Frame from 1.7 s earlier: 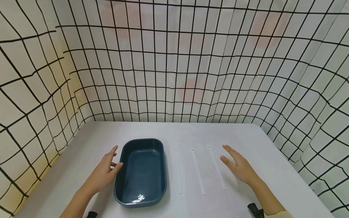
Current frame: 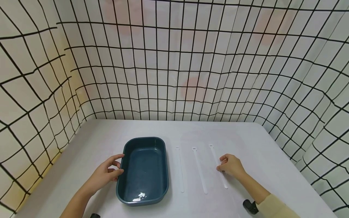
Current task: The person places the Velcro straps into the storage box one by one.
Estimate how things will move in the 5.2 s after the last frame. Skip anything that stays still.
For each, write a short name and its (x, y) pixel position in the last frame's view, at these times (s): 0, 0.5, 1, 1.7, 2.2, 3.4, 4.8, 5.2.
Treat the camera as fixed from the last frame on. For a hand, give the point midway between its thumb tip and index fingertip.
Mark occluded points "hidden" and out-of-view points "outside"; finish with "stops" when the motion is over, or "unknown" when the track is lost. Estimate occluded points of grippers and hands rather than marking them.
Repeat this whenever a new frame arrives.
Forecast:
white Velcro strap: (219, 166) (218, 166) (217, 166) (211, 161) (202, 162) (177, 162) (153, 164) (144, 166)
right hand: (221, 164) (220, 164) (219, 163) (213, 159) (204, 160) (179, 160) (156, 161) (147, 163)

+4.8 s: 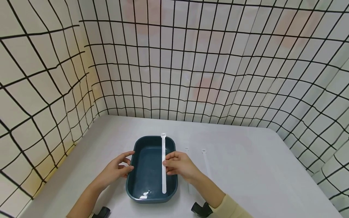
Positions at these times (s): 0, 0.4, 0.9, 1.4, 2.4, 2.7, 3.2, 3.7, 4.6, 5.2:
white Velcro strap: (164, 163) (155, 165) (145, 168) (142, 167) stops
right hand: (166, 161) (157, 162) (148, 164) (144, 165) (143, 166) (143, 167) (143, 168) (143, 168) (146, 160) (152, 157)

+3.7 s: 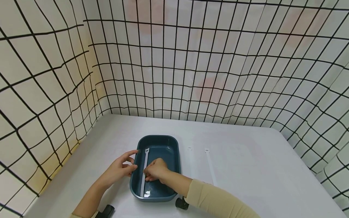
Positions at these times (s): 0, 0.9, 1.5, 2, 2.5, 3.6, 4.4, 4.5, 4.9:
right hand: (147, 171) (150, 163) (157, 161) (169, 161) (181, 163) (205, 164) (215, 164) stops

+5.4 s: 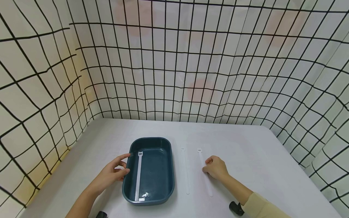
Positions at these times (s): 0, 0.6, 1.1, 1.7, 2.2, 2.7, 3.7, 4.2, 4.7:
white Velcro strap: (205, 172) (205, 172) (204, 172) (204, 171) (204, 168) (203, 164) (190, 164) (184, 163) (177, 163)
right hand: (207, 167) (207, 167) (206, 167) (206, 165) (205, 162) (204, 157) (192, 156) (186, 157) (179, 156)

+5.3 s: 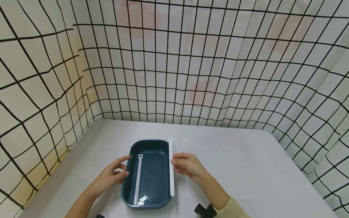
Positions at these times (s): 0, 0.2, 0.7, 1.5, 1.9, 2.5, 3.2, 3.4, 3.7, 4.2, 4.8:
white Velcro strap: (171, 167) (169, 166) (163, 167) (153, 169) (149, 169) (145, 170) (144, 171) (144, 172) (144, 173) (145, 175) (146, 176)
right hand: (174, 160) (172, 159) (166, 160) (155, 160) (152, 161) (148, 162) (147, 163) (147, 164) (147, 165) (147, 169) (149, 170)

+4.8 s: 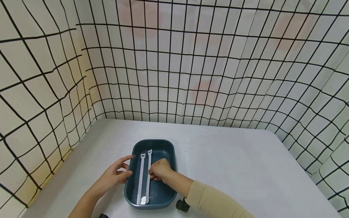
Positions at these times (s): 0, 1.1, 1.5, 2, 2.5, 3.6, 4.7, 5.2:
right hand: (152, 170) (154, 171) (153, 165) (153, 159) (167, 158) (188, 160) (192, 166) (191, 167)

